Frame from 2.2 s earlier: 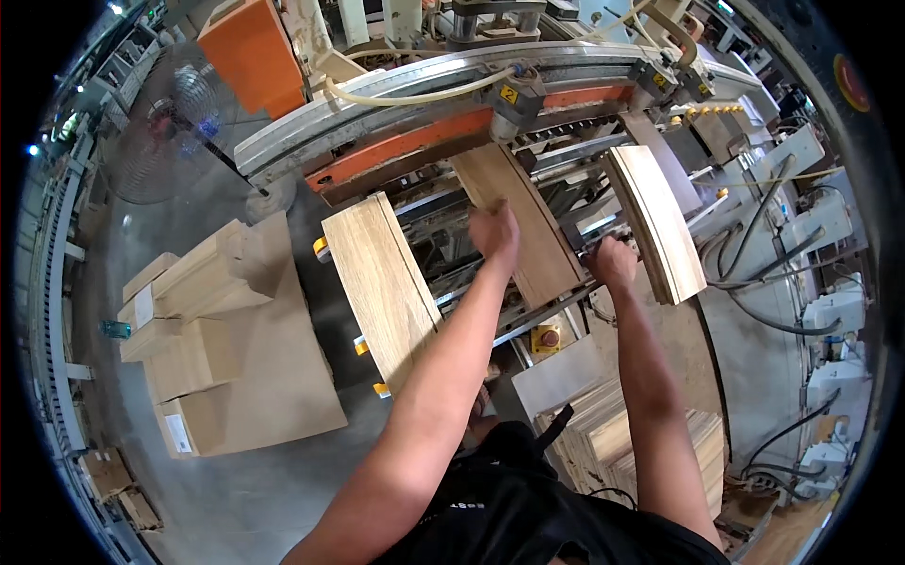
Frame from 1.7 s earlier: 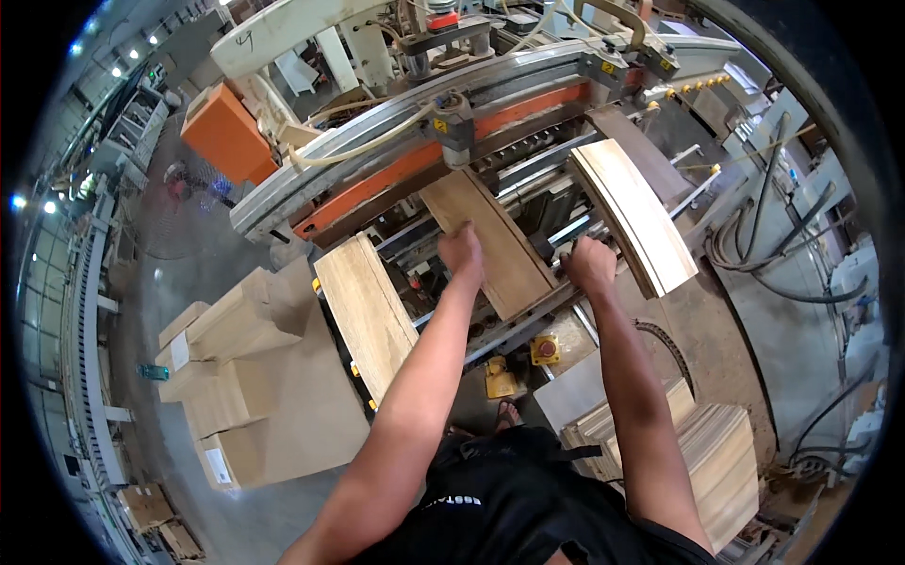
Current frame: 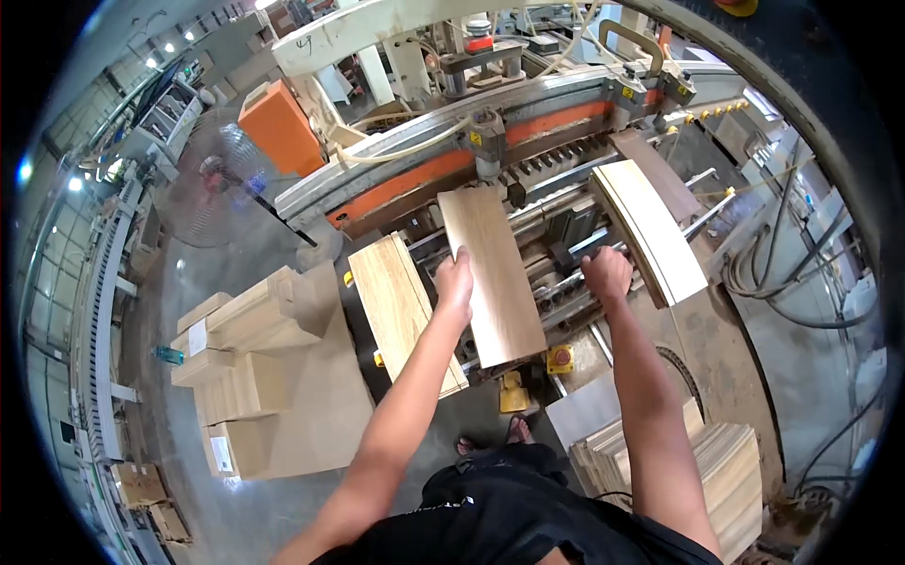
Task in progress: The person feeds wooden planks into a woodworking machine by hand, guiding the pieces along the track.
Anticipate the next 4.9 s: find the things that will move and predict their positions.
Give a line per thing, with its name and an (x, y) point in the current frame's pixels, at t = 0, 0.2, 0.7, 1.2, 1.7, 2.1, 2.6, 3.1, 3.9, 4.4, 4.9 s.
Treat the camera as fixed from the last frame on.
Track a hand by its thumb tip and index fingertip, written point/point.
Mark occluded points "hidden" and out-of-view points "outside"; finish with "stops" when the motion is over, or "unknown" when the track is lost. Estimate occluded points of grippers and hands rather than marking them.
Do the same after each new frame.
grooved wooden plank: (492, 274) (512, 261) (522, 249) (529, 250) (525, 248) (518, 249) (504, 240) (502, 240) (629, 316) (682, 278) (660, 221)
grooved wooden plank: (396, 308) (396, 308) (396, 308) (396, 308) (396, 308) (396, 308) (396, 308) (403, 317) (498, 271) (520, 265) (521, 257)
left hand: (463, 247)/(476, 252) (488, 239)/(495, 245) (487, 231)/(491, 245) (491, 231)/(492, 246) (490, 228)/(494, 240) (484, 228)/(486, 243) (481, 224)/(473, 237) (438, 307)/(388, 281) (512, 268)/(487, 250) (513, 259)/(471, 244) (507, 251)/(480, 256)
right hand: (586, 261)/(596, 264) (585, 261)/(596, 265) (591, 261)/(602, 264) (596, 265)/(607, 268) (591, 260)/(602, 264) (587, 256)/(592, 253) (510, 323)/(526, 274) (517, 317)/(523, 269) (693, 367)/(683, 362) (726, 332)/(712, 319) (697, 266)/(698, 266)

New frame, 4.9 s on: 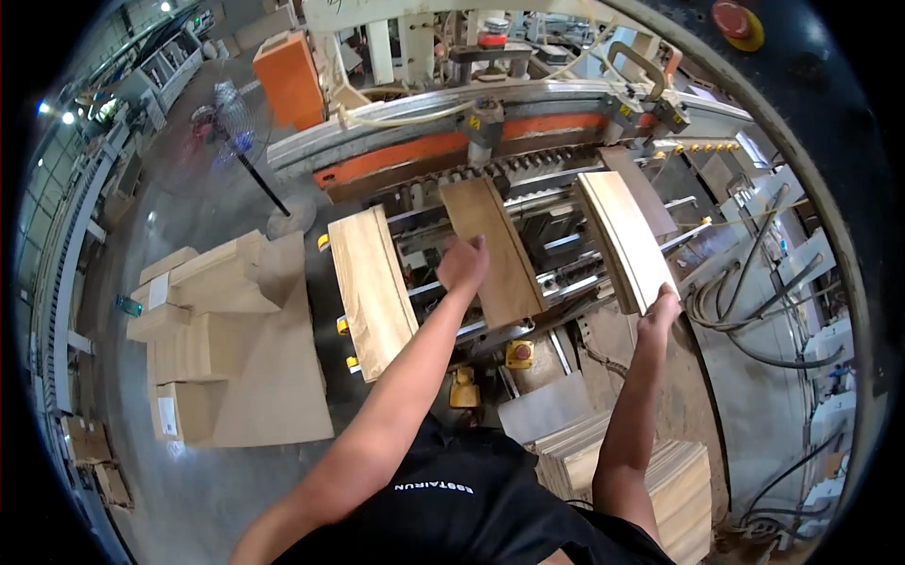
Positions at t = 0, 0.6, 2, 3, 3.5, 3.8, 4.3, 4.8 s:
grooved wooden plank: (493, 250) (495, 242) (493, 246) (488, 241) (526, 218) (463, 188) (479, 265) (492, 244)
left hand: (480, 242)/(452, 245) (478, 221)/(475, 234) (472, 216)/(475, 227) (455, 252)/(467, 218) (513, 233)/(512, 215) (448, 195)/(452, 191) (456, 233)/(463, 242) (465, 213)/(468, 231)
right hand: (664, 282)/(664, 283) (568, 256)/(573, 256) (554, 274)/(569, 276) (551, 270)/(567, 271) (552, 266)/(567, 268) (556, 267)/(570, 269) stops

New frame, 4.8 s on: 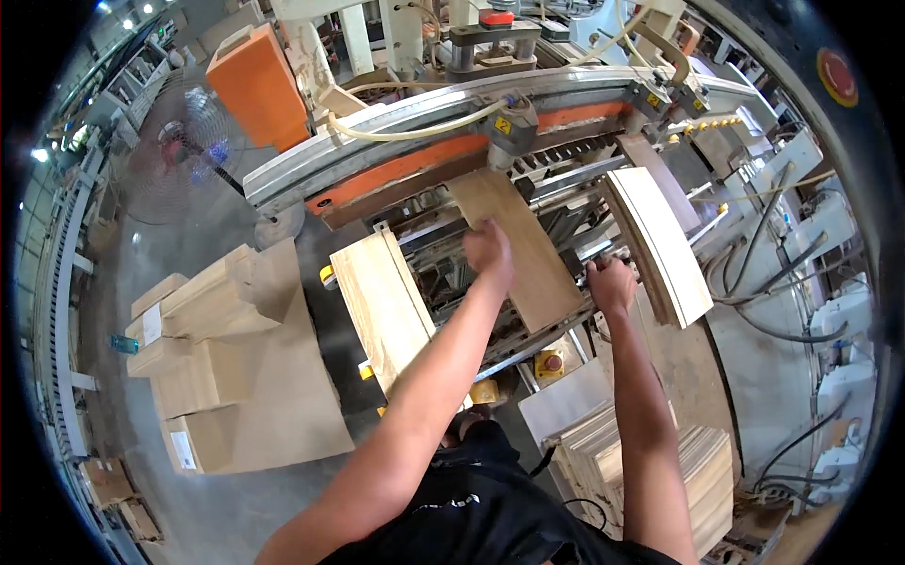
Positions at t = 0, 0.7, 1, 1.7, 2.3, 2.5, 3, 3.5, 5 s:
grooved wooden plank: (519, 247) (526, 249) (523, 247) (511, 244) (513, 244) (511, 240) (552, 269) (694, 299) (672, 235)
grooved wooden plank: (386, 309) (386, 309) (386, 309) (386, 309) (386, 309) (395, 318) (443, 289) (513, 254) (523, 250)
left hand: (488, 215)/(490, 233) (489, 219)/(488, 234) (487, 215)/(487, 231) (480, 211)/(475, 227) (491, 267)/(449, 238) (442, 312)/(393, 287) (484, 291)/(452, 264) (497, 243)/(467, 228) (510, 229)/(491, 239)
right hand: (590, 263)/(599, 270) (592, 267)/(601, 272) (592, 265)/(601, 271) (514, 323)/(539, 276) (523, 325)/(537, 270) (526, 322)/(535, 273) (608, 332)/(610, 322) (740, 374)/(723, 354) (700, 275)/(734, 271)

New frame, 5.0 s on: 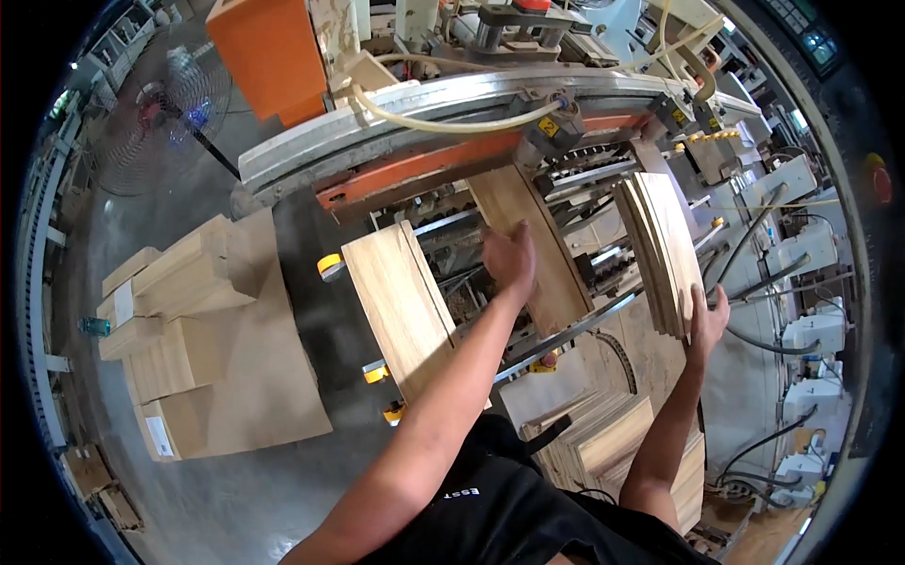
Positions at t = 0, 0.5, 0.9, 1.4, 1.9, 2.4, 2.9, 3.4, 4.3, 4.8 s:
grooved wooden plank: (534, 249) (538, 245) (527, 244) (530, 242) (531, 237) (595, 236) (507, 265) (526, 239) stops
left hand: (524, 226)/(502, 233) (528, 220)/(508, 227) (516, 218)/(500, 223) (504, 217)/(488, 221) (499, 249)/(510, 223) (560, 251)/(566, 226) (487, 237)/(490, 246) (503, 212)/(500, 219) stops
right hand: (697, 290)/(727, 290) (673, 300)/(700, 270) (609, 289)/(616, 284) (591, 267)/(594, 271) (592, 266)/(596, 269) (593, 262)/(597, 266) (592, 260)/(596, 263) (608, 262)/(602, 266) (605, 263)/(602, 276) (591, 275)/(597, 269)

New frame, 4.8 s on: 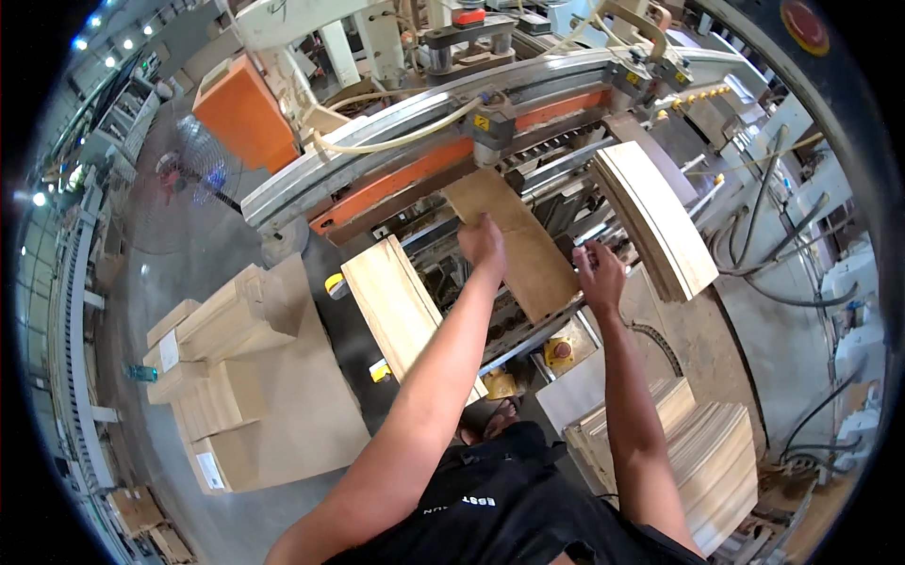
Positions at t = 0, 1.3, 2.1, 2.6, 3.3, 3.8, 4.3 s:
grooved wooden plank: (516, 242) (503, 237) (685, 293) (684, 243) (677, 210) (661, 212) (661, 212)
grooved wooden plank: (402, 314) (410, 323) (513, 242) stops
left hand: (486, 210)/(483, 220) (404, 310)/(368, 294) (496, 233)/(489, 238) (497, 225)/(491, 240) (498, 226)/(486, 238) (500, 222)/(489, 234) (488, 223)/(485, 228)
right hand: (576, 256)/(585, 250) (534, 314)/(542, 276) (753, 360)/(738, 346) (740, 320)/(725, 310) (722, 253)/(725, 255) (592, 246)/(595, 245) (582, 254)/(592, 256)

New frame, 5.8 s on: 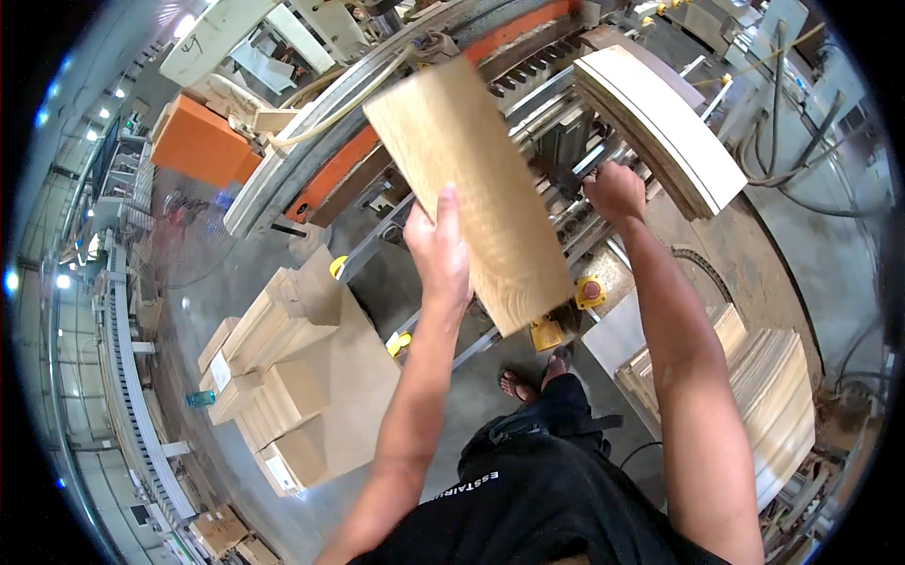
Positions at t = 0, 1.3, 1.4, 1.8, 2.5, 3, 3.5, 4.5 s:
grooved wooden plank: (471, 195) (514, 187) (516, 189) (516, 186) (499, 177) (497, 178) (511, 207) (676, 120)
left hand: (447, 185)/(458, 176) (469, 167)/(477, 176) (469, 168)/(479, 177) (468, 163)/(478, 168) (459, 160)/(462, 169) (459, 239)/(447, 245) (461, 233)/(446, 241) (472, 233)/(457, 245)
right hand: (589, 181)/(604, 186) (600, 180)/(608, 185) (600, 180)/(608, 185) (596, 174)/(605, 178) (522, 273)/(535, 213) (529, 268)/(534, 208) (571, 271)/(574, 242) (749, 166)/(722, 153)

